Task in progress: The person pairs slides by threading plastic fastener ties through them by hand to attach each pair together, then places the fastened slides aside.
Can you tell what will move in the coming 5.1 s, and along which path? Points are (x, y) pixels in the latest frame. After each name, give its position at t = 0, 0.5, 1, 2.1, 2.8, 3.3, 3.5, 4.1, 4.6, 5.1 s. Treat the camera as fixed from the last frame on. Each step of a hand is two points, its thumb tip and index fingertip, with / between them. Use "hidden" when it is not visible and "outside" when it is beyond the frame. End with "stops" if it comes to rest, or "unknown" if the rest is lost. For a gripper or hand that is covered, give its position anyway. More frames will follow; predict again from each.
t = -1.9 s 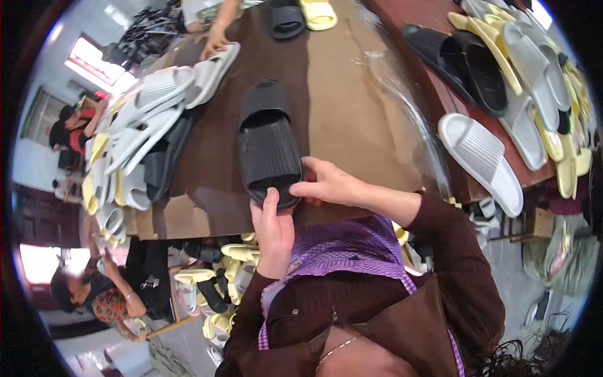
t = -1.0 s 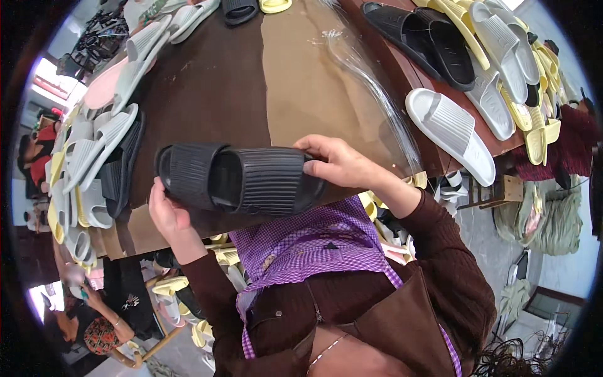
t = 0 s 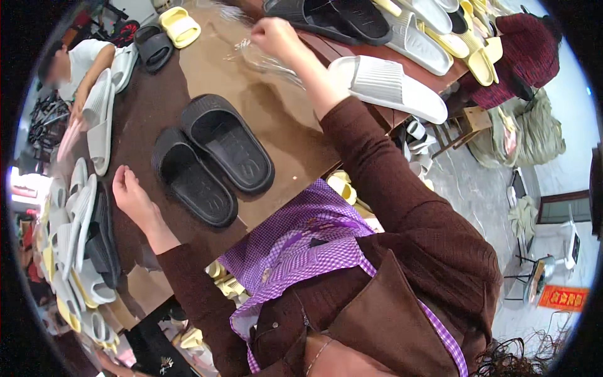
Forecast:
clear plastic fastener tie: hidden hidden hidden (210, 59) (174, 144) (199, 157) (224, 177) (265, 217) (219, 163) (224, 154)
left hand: (127, 169)/(123, 166) (161, 140)/(156, 131) (243, 61)/(239, 61) (159, 55)/(159, 56) (132, 148)/(138, 144) (167, 196)/(172, 192) (173, 219)/(178, 213) (221, 229)/(226, 224) (194, 167)/(199, 163) (197, 160)/(202, 159)
right hand: (253, 36)/(253, 33) (273, 54)/(274, 53) (269, 54)/(265, 53) (272, 64)/(270, 64) (232, 76)/(224, 67) (225, 123)/(220, 116) (250, 152)/(243, 143) (282, 187)/(279, 182) (231, 136)/(225, 132) (247, 112)/(227, 110)

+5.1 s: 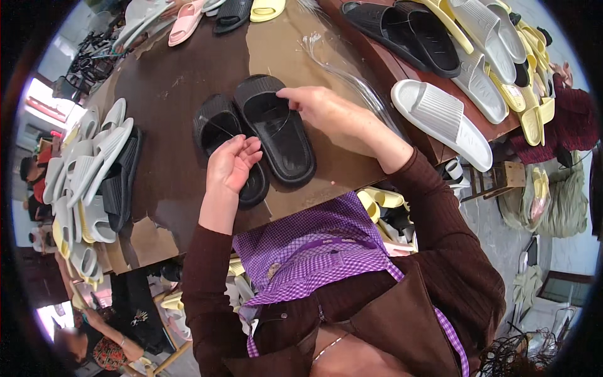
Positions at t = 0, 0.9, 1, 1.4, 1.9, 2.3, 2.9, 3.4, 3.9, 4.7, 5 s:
black ribbed slide: (275, 130) (275, 130) (275, 130) (275, 130) (275, 130) (275, 130) (278, 157) (285, 164) stops
black ribbed slide: (226, 139) (226, 139) (226, 139) (226, 139) (226, 139) (226, 139) (235, 175) (246, 177) stops
clear plastic fastener tie: (269, 139) (264, 156) (263, 155) (259, 121) (247, 118) (246, 116) (232, 122) (241, 130) stops
left hand: (239, 136)/(245, 137) (239, 160)/(246, 159) (238, 161)/(244, 160) (222, 120)/(225, 119) (226, 119)/(229, 116) (226, 116)/(229, 115) (219, 89)/(221, 88) (219, 100)/(222, 101) (219, 100)/(222, 101) (223, 101)/(225, 101) (226, 102)/(227, 101)
right hand: (304, 105)/(285, 96) (261, 71)/(267, 67) (262, 71)/(267, 68) (262, 75)/(266, 72) (212, 83)/(209, 81) (225, 81)/(221, 80) (221, 84)/(218, 81) (240, 94)/(239, 90) (243, 97)/(242, 95) stops

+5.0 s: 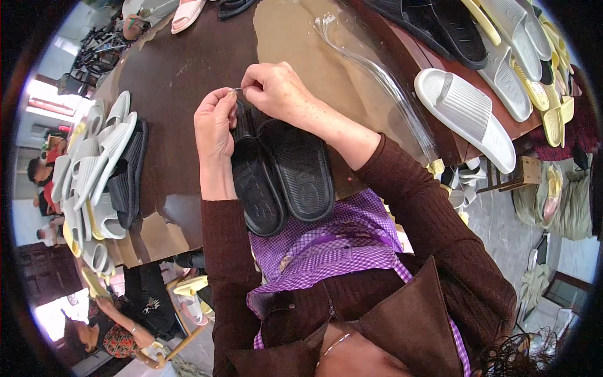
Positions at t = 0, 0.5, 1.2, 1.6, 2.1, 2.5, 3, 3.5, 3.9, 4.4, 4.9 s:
black ribbed slide: (296, 163) (297, 163) (298, 139) (310, 35) hidden outside outside hidden hidden hidden hidden
black ribbed slide: (256, 174) (256, 178) (251, 184) (290, 116) outside outside outside outside outside hidden hidden
clear plastic fastener tie: (250, 123) (251, 121) (237, 108) (216, 57) hidden hidden hidden hidden hidden hidden hidden
light gray ribbed slide: (113, 153) (113, 153) (113, 153) (113, 153) (113, 153) (113, 153) (113, 153) (113, 153) (113, 148) (185, 176) (249, 111)
light gray ribbed slide: (90, 172) (90, 172) (90, 172) (90, 172) (90, 172) (90, 172) (90, 172) (90, 172) (94, 169) (152, 146) (246, 166)
left hand: (232, 91)/(233, 91) (230, 91)/(232, 88) (193, 122)/(193, 115) (190, 123)/(191, 115) (193, 122)/(192, 117) (190, 127)/(189, 119) (195, 131)/(190, 123) (91, 191)/(84, 197) (80, 189)/(86, 187) (97, 120)/(109, 113) (204, 75)/(211, 73)
right hand: (250, 86)/(249, 84) (247, 86)/(247, 85) (248, 150)/(262, 127) (284, 63)/(285, 54) unknown

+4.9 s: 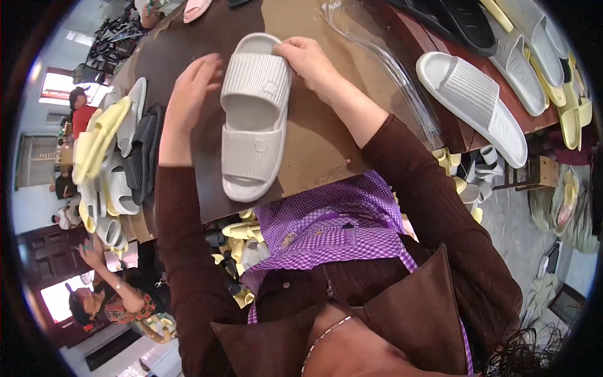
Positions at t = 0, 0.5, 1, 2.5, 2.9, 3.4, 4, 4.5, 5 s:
light gray ribbed slide: (256, 94) (248, 83) (274, 38) (288, 106) stops
light gray ribbed slide: (252, 146) (220, 127) (198, 131) (244, 125) stops
clear plastic fastener tie: hidden hidden hidden hidden (308, 37) (284, 46) (229, 132) (258, 157) (262, 186)
left hand: (211, 62)/(219, 60) (191, 157)/(200, 149) (154, 168)/(157, 162) (276, 49)/(278, 48) (302, 32)/(303, 39) (248, 37)/(252, 42) (186, 125)/(194, 123) (207, 168)/(217, 168) (226, 177)/(236, 179)
right hand: (275, 49)/(275, 53) (283, 53)/(282, 60) (332, 10)/(325, 14) (324, 19)/(325, 18) (313, 38)/(310, 38) (340, 30)/(345, 31) (271, 90)/(267, 83) (280, 137)/(284, 134) (294, 161)/(303, 150)

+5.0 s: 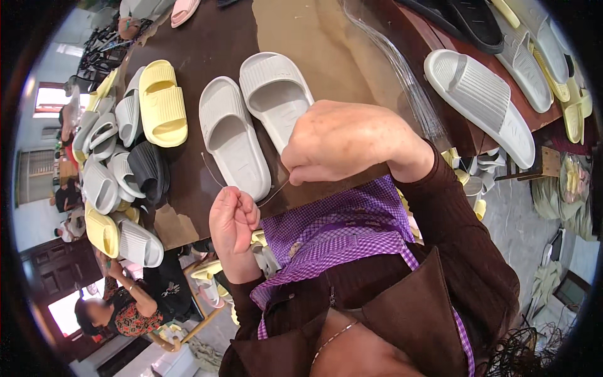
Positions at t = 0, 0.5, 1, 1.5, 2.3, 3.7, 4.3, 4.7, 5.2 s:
light gray ribbed slide: (280, 104) (280, 104) (280, 104) (280, 104) (280, 104) (296, 117) (290, 121) stops
light gray ribbed slide: (234, 139) (234, 139) (234, 139) (234, 139) (234, 139) (247, 135) stops
clear plastic fastener tie: (266, 202) (272, 153) (276, 139) (271, 142) (253, 112) (249, 84) (244, 91) stops
left hand: (227, 191)/(237, 193) (242, 162)/(252, 163) (240, 138)/(251, 133) (241, 144)/(252, 148) (231, 111)/(237, 116) (231, 73)/(231, 66) (203, 80)/(206, 80) (203, 80)/(206, 80) (209, 81)/(210, 79)
right hand: (299, 177)/(308, 163) (289, 114)/(290, 110) (297, 61)/(283, 61) (271, 47)/(280, 43) (206, 75)/(203, 74) (222, 59)/(218, 60) (223, 70)/(222, 68) stops

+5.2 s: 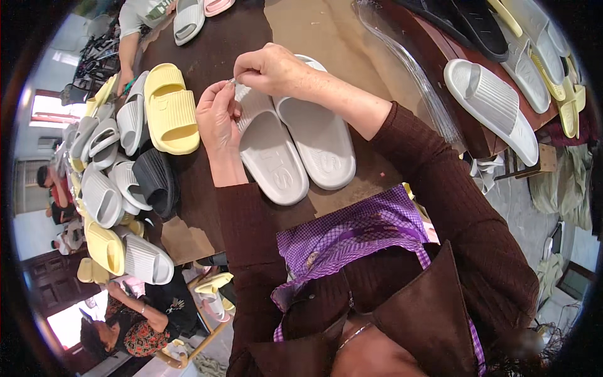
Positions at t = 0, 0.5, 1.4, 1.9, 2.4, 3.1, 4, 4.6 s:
light gray ribbed slide: (317, 127) (312, 131) outside hidden hidden hidden hidden hidden
light gray ribbed slide: (269, 144) (262, 142) (319, 42) hidden hidden hidden hidden hidden
clear plastic fastener tie: (266, 99) (244, 70) hidden hidden hidden hidden hidden hidden
nested pair of yellow slides: (171, 108) (171, 108) (171, 108) (171, 108) (171, 108) hidden (175, 109) (202, 131)
left hand: (227, 85)/(228, 83) (213, 86)/(212, 82) (209, 94)/(216, 90) (223, 90)/(227, 87) (105, 307)/(59, 244) unknown
right hand: (245, 76)/(242, 76) (248, 57)/(251, 53) (322, 8)/(320, 6) outside unknown

